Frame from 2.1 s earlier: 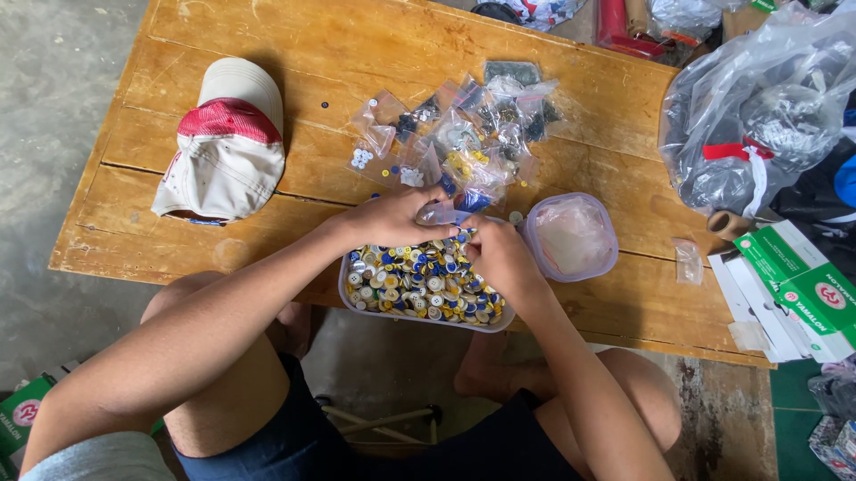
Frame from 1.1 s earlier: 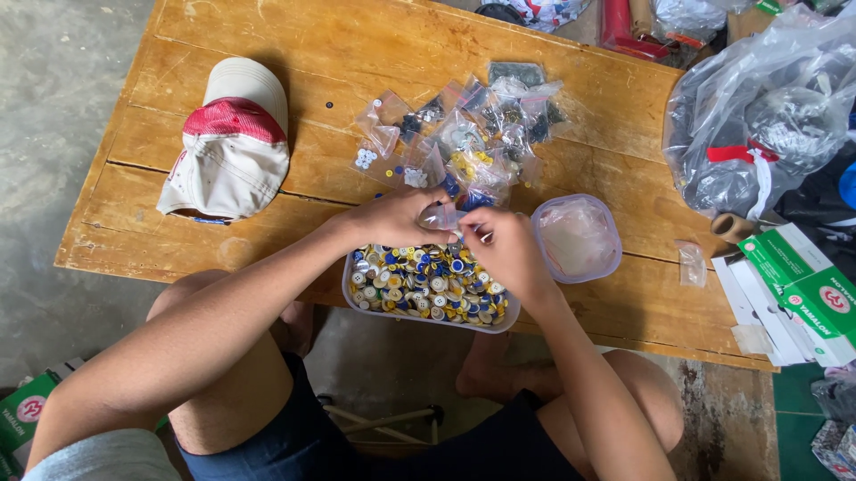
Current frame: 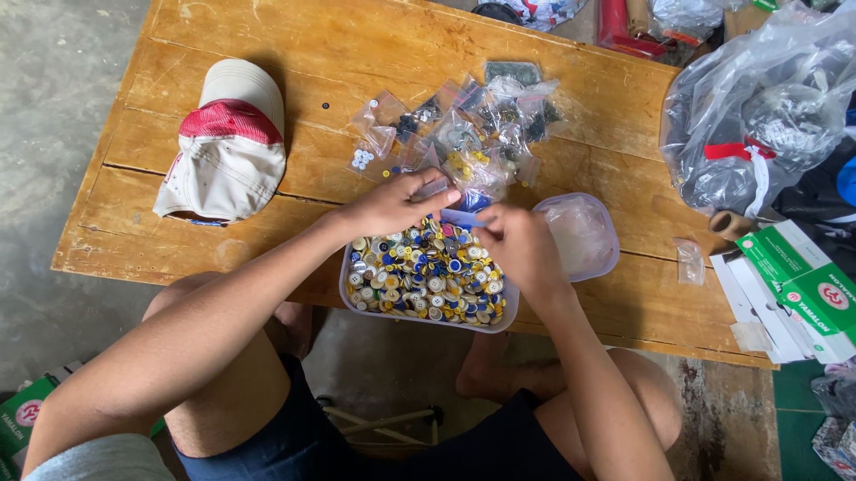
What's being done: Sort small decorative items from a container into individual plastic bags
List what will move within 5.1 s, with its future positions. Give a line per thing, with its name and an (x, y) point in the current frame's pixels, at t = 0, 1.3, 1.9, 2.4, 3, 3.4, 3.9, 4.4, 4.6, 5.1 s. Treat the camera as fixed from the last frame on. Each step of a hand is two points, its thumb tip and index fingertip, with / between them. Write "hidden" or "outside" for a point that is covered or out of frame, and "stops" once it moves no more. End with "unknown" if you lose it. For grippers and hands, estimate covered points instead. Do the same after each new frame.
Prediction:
small clear plastic zip bag: (431, 191) (431, 210) (432, 208) (433, 200) (432, 196) (433, 201) (429, 200) (432, 196) (429, 203) (425, 197)
few white and gold buttons: hidden hidden (451, 239) (453, 225) (461, 224) (462, 227) hidden hidden hidden hidden
left hand: (460, 194)/(454, 194) (447, 225)/(444, 213) (450, 232)/(451, 217) (448, 222)/(453, 207) (458, 213)/(462, 196) (456, 222)/(460, 203) (454, 224)/(460, 202) (447, 216)/(443, 202) (446, 221)/(441, 209) (433, 213)/(434, 206)
right hand: (480, 231)/(475, 223) (463, 259)/(463, 250) (454, 233)/(446, 220) (469, 223)/(455, 208) (471, 211)/(462, 200) (472, 213)/(462, 205) (476, 217)/(464, 206) (425, 268)/(425, 253) (426, 254)/(424, 254) (454, 228)/(437, 239)

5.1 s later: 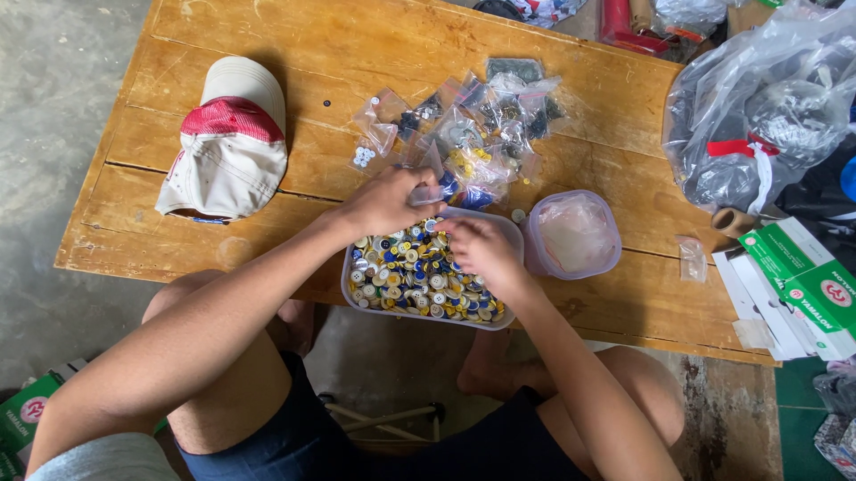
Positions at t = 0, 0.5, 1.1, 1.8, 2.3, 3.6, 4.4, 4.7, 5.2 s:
small clear plastic zip bag: (425, 195) (418, 213) (427, 239) (439, 270) (447, 271) (439, 199) (445, 196) (450, 220) (456, 216)
few cream white buttons: hidden hidden hidden hidden hidden (471, 220) (496, 209) (497, 206) (477, 212)
left hand: (434, 211)/(434, 204) (409, 223)/(419, 220) (397, 222)/(409, 231) (436, 283)/(449, 276) (443, 284)/(456, 276) (464, 215)/(471, 200) (458, 217)/(455, 195) (468, 239)/(462, 214) (478, 237)/(468, 190)
right hand: (454, 226)/(438, 237) (449, 258)/(451, 251) (435, 267)/(437, 266) (453, 302)/(453, 291) (460, 285)/(463, 281) (477, 205)/(456, 211) (506, 201)/(479, 185) (501, 210)/(478, 183) (487, 220)/(458, 183)

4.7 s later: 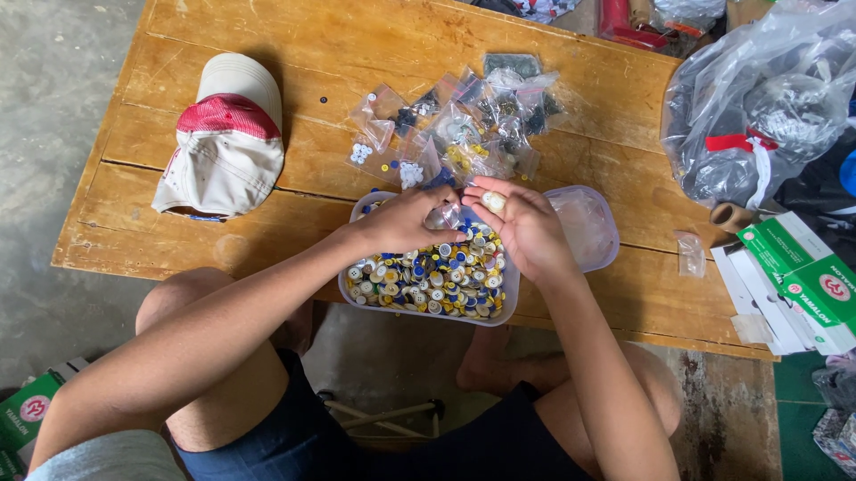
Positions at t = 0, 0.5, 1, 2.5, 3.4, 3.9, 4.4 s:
small clear plastic zip bag: (445, 215) (452, 211) (451, 201) (430, 175) (423, 191) (422, 195) (434, 195)
few cream white buttons: (494, 202) (473, 207) hidden hidden hidden hidden hidden
white round button: hidden hidden hidden hidden hidden (446, 292) (449, 270)
left hand: (463, 235)/(458, 209) (474, 232)/(464, 185) (472, 221)/(454, 189) (462, 182)/(461, 160) (438, 186)/(450, 198) (432, 187)/(442, 192) (437, 209)/(442, 178)
right hand: (497, 205)/(474, 179) (482, 215)/(454, 178) (487, 200)/(472, 169) (427, 294)/(420, 279) (434, 289)/(431, 284) (449, 311)/(443, 291) (440, 266)/(437, 255)

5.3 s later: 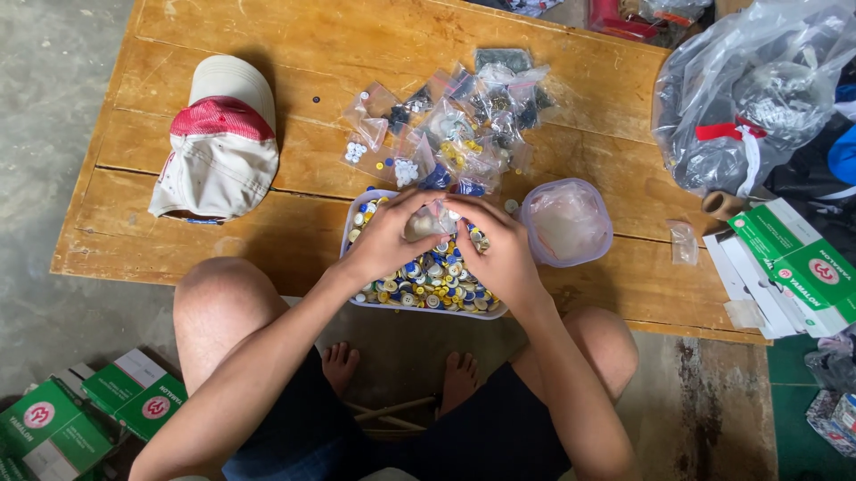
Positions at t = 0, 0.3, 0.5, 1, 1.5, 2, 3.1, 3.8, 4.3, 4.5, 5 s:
small clear plastic zip bag: (431, 220) (430, 222) (423, 208) (390, 177) (400, 179) (407, 191) (410, 216) (410, 250) (416, 230) (421, 244) (424, 262)
left hand: (440, 239)/(450, 194) (440, 240)/(449, 195) (444, 217)/(439, 179) (418, 189)/(403, 177) (413, 187)/(409, 178) (434, 203)/(418, 178) (417, 235)/(424, 212) (395, 260)/(419, 240) (407, 245)/(425, 226) (414, 260)/(433, 243) (409, 266)/(438, 251)
right hand: (463, 221)/(441, 201) (462, 221)/(446, 202) (473, 212)/(466, 194) (416, 270)/(403, 266) (406, 276)/(394, 259) (422, 256)/(409, 241) (436, 250)/(431, 246) (423, 277)/(420, 269) (446, 244)/(441, 235) (447, 249)/(447, 238) (455, 242)/(447, 227)

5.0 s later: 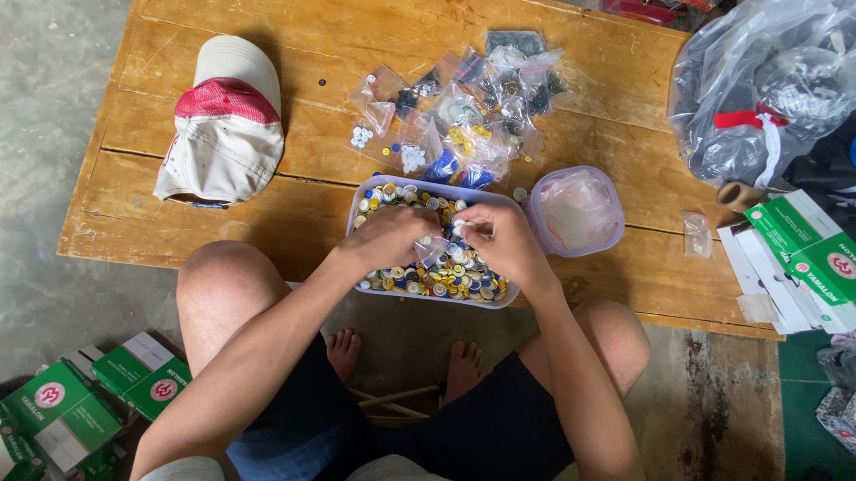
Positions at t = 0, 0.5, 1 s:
small clear plastic zip bag: (431, 249) (420, 210) (417, 204)
left hand: (415, 253)/(445, 238) (420, 227)/(435, 211) (422, 216)/(433, 203)
right hand: (462, 229)/(454, 214) (452, 236)/(443, 222) (456, 212)/(438, 220)

